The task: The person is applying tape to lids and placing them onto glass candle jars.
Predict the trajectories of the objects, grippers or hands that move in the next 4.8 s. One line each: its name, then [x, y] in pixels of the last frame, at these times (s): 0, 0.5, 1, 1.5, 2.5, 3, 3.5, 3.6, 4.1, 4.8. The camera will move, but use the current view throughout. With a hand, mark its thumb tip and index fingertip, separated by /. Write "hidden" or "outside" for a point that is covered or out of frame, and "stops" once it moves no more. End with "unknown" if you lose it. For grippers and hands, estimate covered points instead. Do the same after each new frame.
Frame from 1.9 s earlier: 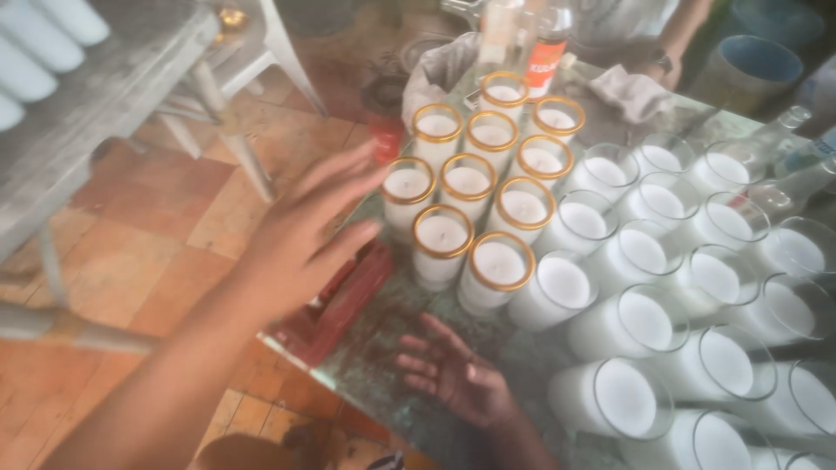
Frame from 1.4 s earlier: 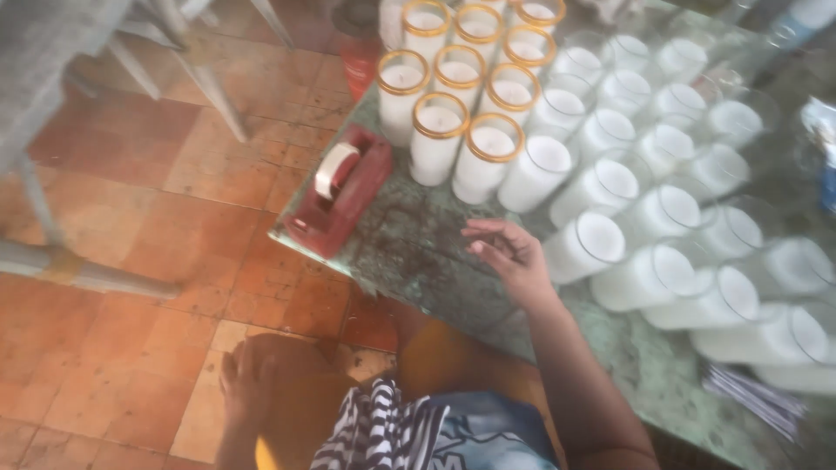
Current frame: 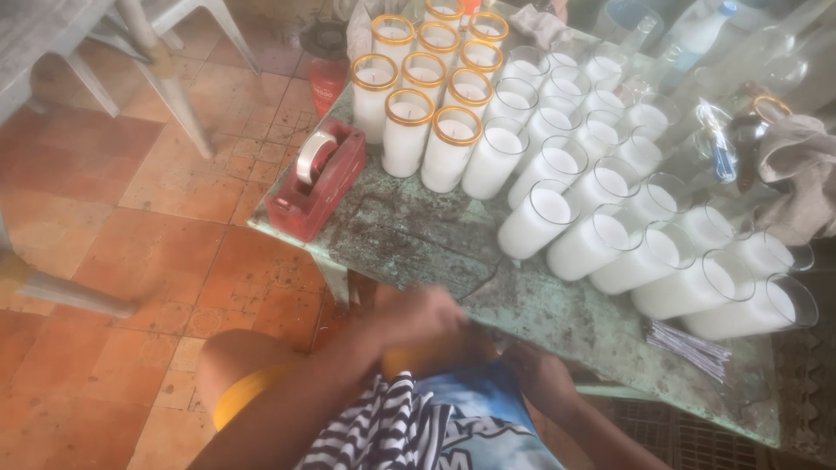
white candle jar with gold-rimmed lid: [451, 149] [451, 149] [451, 149] [451, 149] [451, 149] [448, 150] [435, 179] [424, 197] [407, 217] [409, 217]
left hand: [449, 318]/[459, 325] [362, 272]/[368, 277] [255, 368]/[281, 356] [307, 233]/[258, 193] [220, 321]/[224, 316] unknown
right hand: [505, 362]/[503, 365] [432, 378]/[402, 337] [378, 423]/[345, 411] [377, 239]/[382, 204] [445, 161]/[473, 91] [432, 154]/[468, 84] [422, 196]/[450, 108] [412, 216]/[437, 126] [402, 238]/[432, 133] [485, 155]/[505, 82]

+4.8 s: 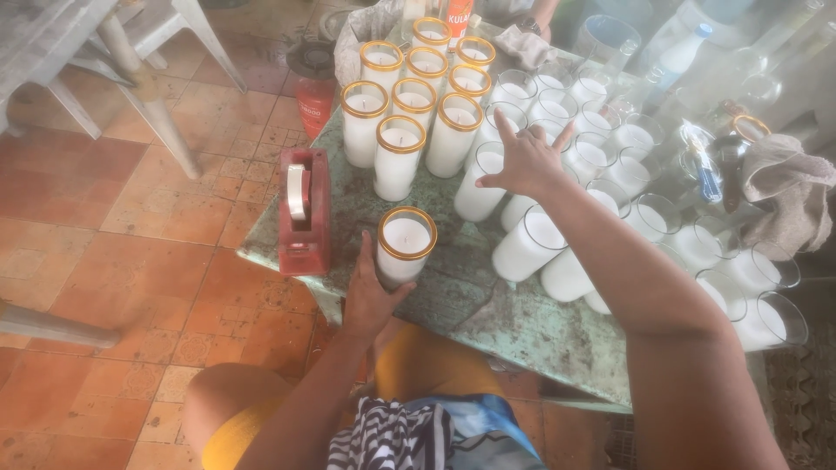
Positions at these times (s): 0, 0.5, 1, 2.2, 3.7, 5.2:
white candle jar with gold-rimmed lid: [405, 247] [405, 249] [390, 256] [407, 248] stops
left hand: [412, 286]/[361, 231] [413, 285]/[360, 232] [304, 279]/[283, 251] [291, 219]/[285, 233] [321, 274]/[319, 281] [380, 271]/[384, 228]
right hand: [480, 185]/[496, 113] [457, 195]/[479, 110] [378, 289]/[355, 225] [314, 253]/[321, 244] [338, 280]/[334, 249] [422, 268]/[452, 243]

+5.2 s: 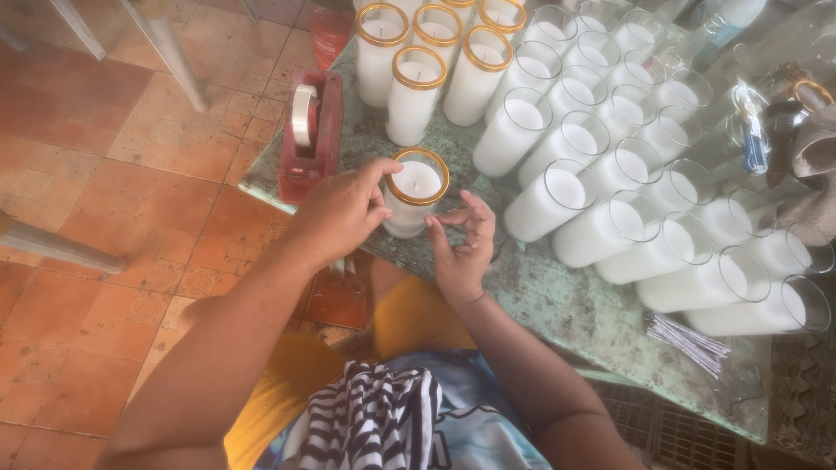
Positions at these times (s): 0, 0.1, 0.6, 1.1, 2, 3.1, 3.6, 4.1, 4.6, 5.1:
left hand: [385, 217]/[393, 171] [386, 213]/[395, 167] [389, 202]/[400, 162] [392, 198]/[401, 163] [411, 215]/[378, 140] [416, 220]/[377, 121] [429, 226]/[397, 148] [418, 204]/[406, 155] [384, 185]/[374, 154] [358, 168]/[374, 138]
right hand: [429, 218]/[465, 194] [430, 216]/[465, 191] [432, 212]/[465, 188] [431, 205]/[461, 183] [393, 223]/[431, 172] [403, 235]/[425, 174] [426, 223]/[430, 158] [442, 207]/[422, 162] [412, 217]/[434, 173] [405, 238]/[428, 162]

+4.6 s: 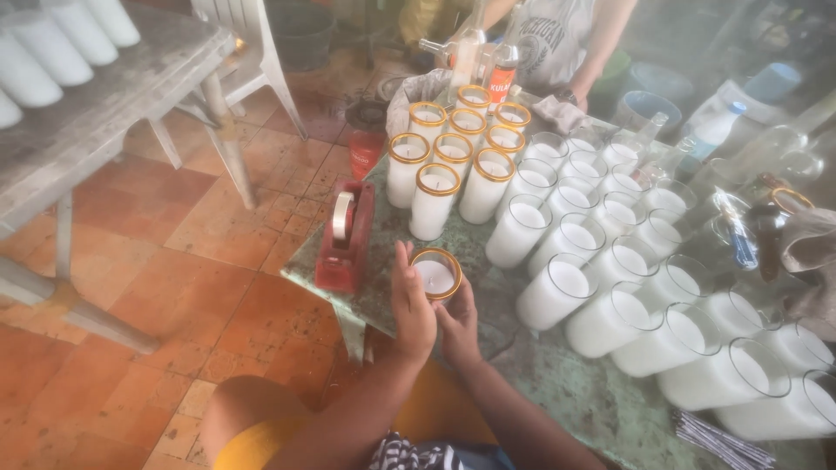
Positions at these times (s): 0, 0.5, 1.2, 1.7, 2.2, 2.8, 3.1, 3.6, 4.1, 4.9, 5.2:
left hand: [406, 272]/[399, 246] [385, 257]/[399, 234] [487, 269]/[477, 232] [399, 248]/[397, 210] [325, 271]/[300, 245] [339, 287]/[299, 249] [302, 256]/[300, 250] [330, 248]/[323, 260] [331, 244]/[324, 252] [328, 280]/[321, 286] [336, 278]/[333, 282]
right hand: [429, 301]/[450, 263] [423, 321]/[444, 254] [410, 314]/[446, 274] [414, 332]/[472, 270] [415, 317]/[401, 260] [361, 340]/[361, 291] [347, 298]/[371, 262] [344, 278]/[353, 264] [347, 275]/[353, 265] stops

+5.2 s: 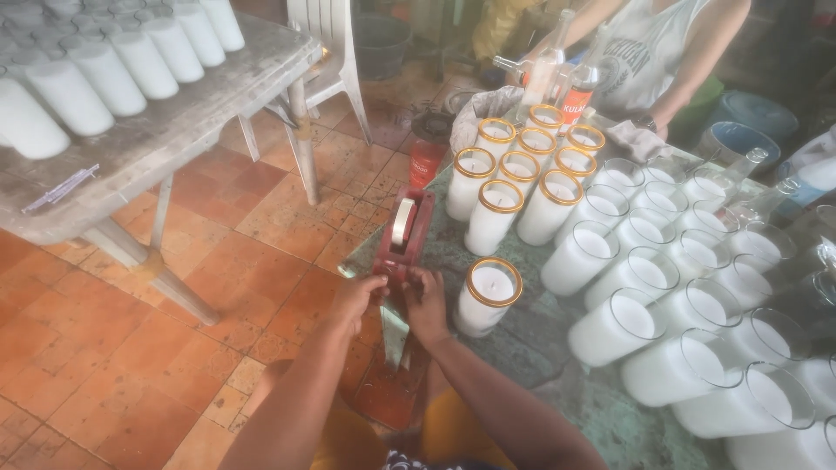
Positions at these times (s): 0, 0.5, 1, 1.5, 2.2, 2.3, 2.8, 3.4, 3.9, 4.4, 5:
left hand: [389, 282]/[386, 285] [406, 305]/[403, 309] [448, 319]/[439, 314] [477, 321]/[464, 316] [484, 314]/[470, 313] [485, 313]/[471, 312] [481, 312]/[471, 309] [485, 310]/[460, 269] [488, 313]/[462, 241] [486, 304]/[477, 263] [474, 295]/[479, 261]
right hand: [405, 281]/[412, 269] [450, 340]/[460, 313] [469, 331]/[469, 270] [491, 336]/[497, 269] [489, 327]/[494, 294] [490, 322]/[494, 295] [496, 310]/[493, 296] [501, 309]/[495, 297] [503, 311]/[496, 301] [479, 306]/[514, 259] [518, 301]/[512, 261]

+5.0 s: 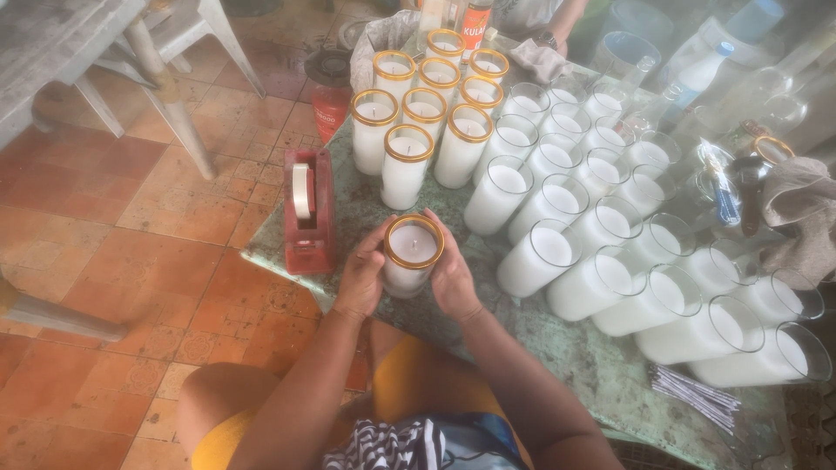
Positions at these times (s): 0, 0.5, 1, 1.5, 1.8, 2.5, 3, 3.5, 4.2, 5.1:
white candle jar with gold-rimmed lid: [411, 255] [411, 259] [410, 261] [407, 262] [407, 256] [408, 267] [410, 268] [429, 231] [455, 193] [456, 182]
left hand: [393, 259]/[395, 219] [389, 278]/[393, 220] [393, 267]/[380, 212] [440, 287]/[364, 213] [422, 283]/[386, 222] [393, 275]/[394, 225] [395, 271]/[391, 230] [460, 263]/[411, 207] [455, 224]/[431, 210] [422, 200]/[381, 172]
right hand: [440, 257]/[429, 213] [457, 266]/[427, 216] [402, 299]/[428, 215] [388, 291]/[429, 229] [404, 287]/[430, 222] [415, 281]/[418, 232] [428, 278]/[435, 228] [460, 320]/[470, 268] [466, 333]/[459, 294] [463, 335]/[459, 299]

